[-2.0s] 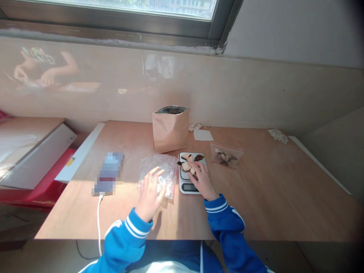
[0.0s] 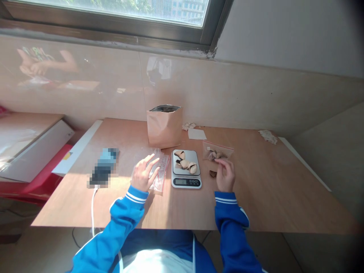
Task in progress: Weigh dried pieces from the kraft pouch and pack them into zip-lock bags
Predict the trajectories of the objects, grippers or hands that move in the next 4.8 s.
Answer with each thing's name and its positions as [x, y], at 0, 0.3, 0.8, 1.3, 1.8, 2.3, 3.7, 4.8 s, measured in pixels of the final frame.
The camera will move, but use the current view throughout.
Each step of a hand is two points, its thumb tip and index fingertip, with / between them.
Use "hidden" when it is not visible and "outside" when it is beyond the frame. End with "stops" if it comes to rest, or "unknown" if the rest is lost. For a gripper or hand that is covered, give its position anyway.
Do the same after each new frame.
kraft paper pouch: [164, 127] [164, 127] [162, 132] [165, 143] [168, 138] [166, 127] stops
dark brown dried piece: [213, 174] [213, 174] [213, 174] [213, 174] [213, 174] hidden [218, 172] [222, 176]
left hand: [156, 167]/[157, 159] [147, 127]/[145, 115] [157, 121]/[156, 122] [158, 143]/[161, 139] [157, 131]/[157, 131] [150, 118]/[147, 112] [116, 157]/[93, 161] [139, 176]/[138, 180]
right hand: [220, 163]/[214, 159] [168, 122]/[163, 121] [170, 127]/[168, 130] [161, 142]/[160, 143] [206, 143]/[203, 139] [207, 160]/[206, 157] [216, 173]/[218, 168] [176, 174]/[179, 179]

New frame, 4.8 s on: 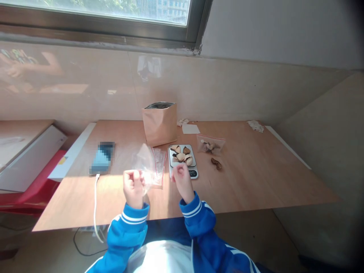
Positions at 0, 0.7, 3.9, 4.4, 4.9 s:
clear zip-lock bag: [152, 167] [154, 159] hidden [160, 159] [162, 159]
bunch of pale dried pieces: [181, 155] [181, 154] hidden [164, 161] [168, 162]
left hand: [139, 170]/[138, 175] [152, 154]/[151, 158] unknown
right hand: [173, 165]/[177, 171] [190, 160]/[189, 156] [184, 153]/[180, 150] [183, 149]/[178, 150] [172, 167]/[170, 158]

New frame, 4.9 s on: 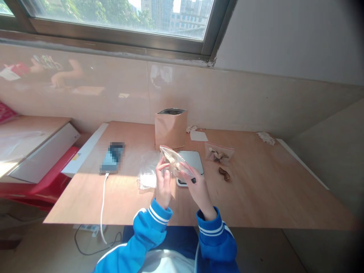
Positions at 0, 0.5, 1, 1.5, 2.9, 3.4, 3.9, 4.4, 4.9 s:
clear zip-lock bag: [175, 165] [180, 178] [184, 181] [184, 175] [187, 178] [191, 183] [187, 182] stops
bunch of pale dried pieces: [176, 168] [180, 182] [183, 186] [183, 179] [187, 182] [192, 188] [187, 187] stops
right hand: [181, 173]/[179, 164] [197, 172]/[188, 173] [208, 168]/[197, 175] [207, 168]/[199, 168] [208, 171]/[203, 170] [215, 175]/[212, 174] [208, 175]/[203, 169] [205, 175]/[201, 172] [205, 175]/[204, 174]

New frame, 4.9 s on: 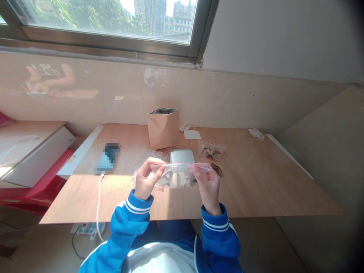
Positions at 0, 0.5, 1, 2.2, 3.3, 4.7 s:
clear zip-lock bag: [176, 176] [175, 177] [176, 176] [174, 186] [159, 185] [205, 159]
bunch of pale dried pieces: [176, 180] [175, 181] [176, 178] [174, 190] [159, 187] [205, 163]
left hand: [165, 167]/[163, 167] [166, 168]/[167, 167] [165, 170]/[165, 169] [172, 176]/[170, 179] [149, 172]/[151, 175] [163, 169]/[171, 169]
right hand: [193, 167]/[193, 167] [188, 170]/[186, 169] [188, 170]/[187, 165] [174, 176]/[176, 179] [169, 176]/[167, 177] [216, 147]/[215, 150]

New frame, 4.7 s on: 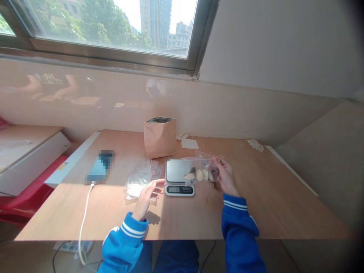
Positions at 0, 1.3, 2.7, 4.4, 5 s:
kraft paper pouch: [160, 137] [161, 139] [160, 156] [160, 156] [164, 154]
clear zip-lock bag: [200, 171] [208, 166] stops
bunch of pale dried pieces: [200, 175] [207, 169] stops
left hand: [156, 181]/[165, 181] [148, 124]/[149, 127] [153, 166]/[155, 162] [151, 166]/[153, 163] [151, 155]/[153, 153]
right hand: [213, 158]/[211, 161] [209, 187]/[208, 183] [154, 159]/[150, 157] unknown

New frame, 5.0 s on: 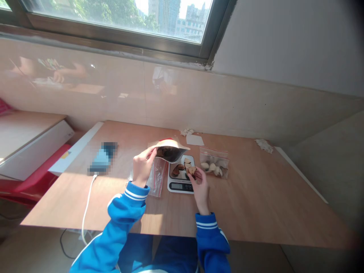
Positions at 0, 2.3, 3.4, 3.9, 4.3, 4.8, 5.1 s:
left hand: [155, 150]/[158, 148] [160, 152]/[162, 150] [162, 159]/[164, 156] [161, 160]/[163, 157] [158, 158]/[160, 154] stops
right hand: [190, 173]/[195, 167] [171, 155]/[165, 154] [177, 167]/[168, 165] unknown

